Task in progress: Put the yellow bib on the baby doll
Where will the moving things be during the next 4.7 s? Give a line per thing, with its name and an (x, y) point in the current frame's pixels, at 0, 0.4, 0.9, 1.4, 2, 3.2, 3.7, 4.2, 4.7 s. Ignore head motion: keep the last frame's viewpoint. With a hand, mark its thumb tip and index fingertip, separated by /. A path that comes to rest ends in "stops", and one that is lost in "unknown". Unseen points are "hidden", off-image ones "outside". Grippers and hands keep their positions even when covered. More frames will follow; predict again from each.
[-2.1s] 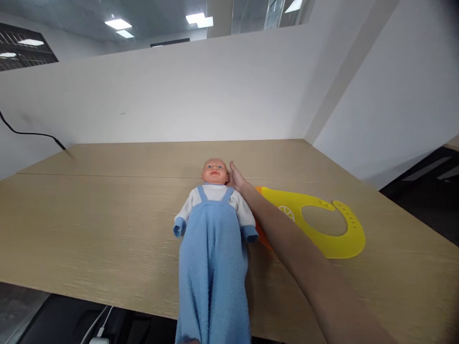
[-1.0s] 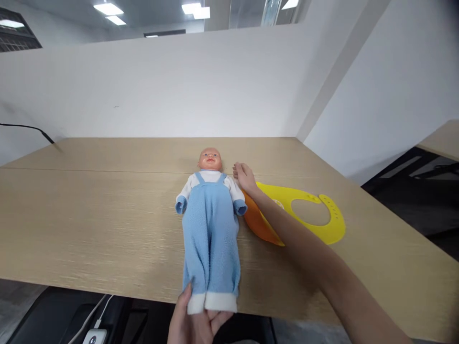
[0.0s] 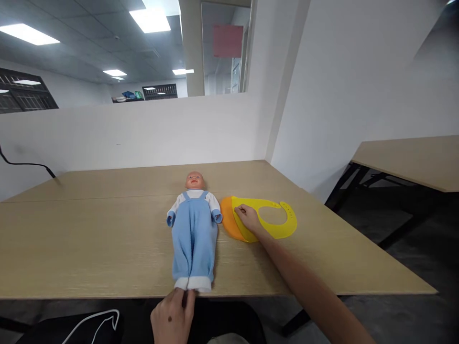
right hand: (236, 208)/(238, 214) (229, 223)/(227, 215) (204, 288)/(194, 275) (209, 289)/(201, 273) (229, 244)/(228, 243) unknown

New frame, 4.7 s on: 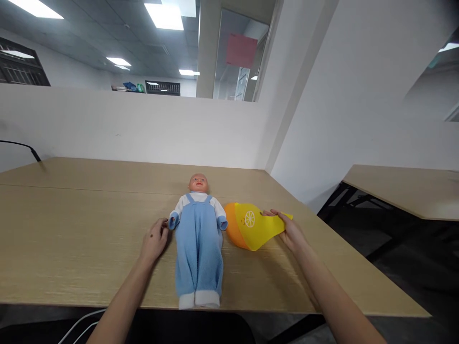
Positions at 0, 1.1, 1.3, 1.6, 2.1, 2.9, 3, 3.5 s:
yellow bib with orange pocket: (255, 225) (211, 248) (201, 226) (201, 216) (198, 211) stops
left hand: (165, 227)/(170, 222) (172, 246)/(175, 224) (176, 215)/(173, 202) (182, 193)/(181, 184) (186, 190)/(182, 180) (189, 189)/(186, 191) (188, 188)/(187, 190) (191, 185)/(193, 188)
right hand: (275, 212)/(272, 210) (239, 181)/(233, 176) (227, 173)/(222, 169) (215, 170)/(214, 172) (209, 183)/(210, 187) (209, 189)/(213, 192) (209, 189)/(212, 192) (207, 189)/(206, 189)

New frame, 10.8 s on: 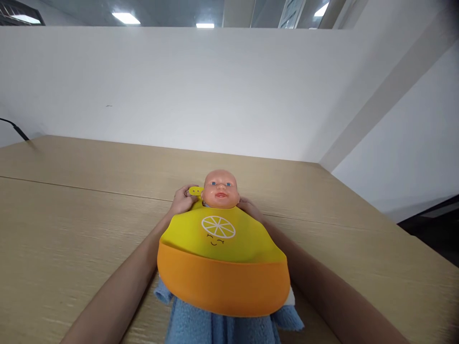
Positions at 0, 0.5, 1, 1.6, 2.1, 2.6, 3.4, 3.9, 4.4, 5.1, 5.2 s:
left hand: (199, 199)/(200, 188) (201, 194)/(199, 197) (200, 196)/(198, 193) (203, 196)/(203, 194) (203, 203)/(204, 197) (203, 202)/(202, 196) (201, 193)/(199, 190) (202, 196)/(202, 195) (202, 200)/(204, 200) (201, 200)/(201, 203) (202, 200)/(201, 203)

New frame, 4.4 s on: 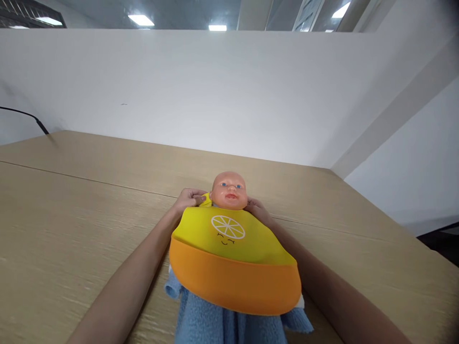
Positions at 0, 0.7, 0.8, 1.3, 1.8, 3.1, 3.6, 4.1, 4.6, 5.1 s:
left hand: (211, 199)/(212, 199) (210, 199)/(208, 202) (211, 199)/(209, 202) (212, 201)/(212, 198) (213, 202)/(210, 202) (212, 200)/(208, 202) (206, 204)/(209, 200) (207, 203)/(209, 186) (209, 201)/(208, 194) (209, 201)/(209, 195)

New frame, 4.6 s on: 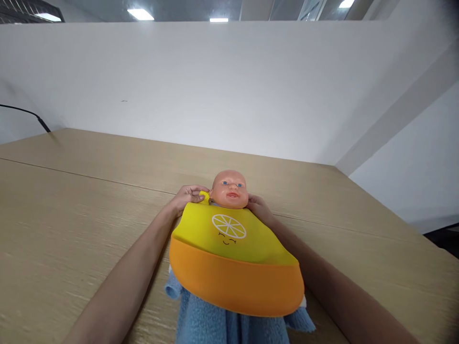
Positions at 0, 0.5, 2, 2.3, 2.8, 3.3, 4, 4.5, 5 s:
yellow bib with orange pocket: (231, 243) (231, 243) (230, 244) (229, 243) (229, 243) (228, 242) (223, 241) (222, 239) (223, 236)
left hand: (210, 199)/(209, 192) (210, 199)/(209, 193) (211, 200)/(210, 194) (212, 199)/(212, 194) (210, 201)/(212, 196) (204, 199)/(212, 199) (196, 205)/(206, 197) (197, 209)/(205, 206) (194, 213)/(201, 209)
right hand: (238, 202)/(229, 195) (238, 202)/(230, 196) (237, 200)/(230, 197) (238, 203)/(231, 198) (239, 200)/(233, 196) (251, 207)/(241, 204) (247, 219)/(240, 215) (245, 221)/(238, 215) (252, 219)/(244, 216)

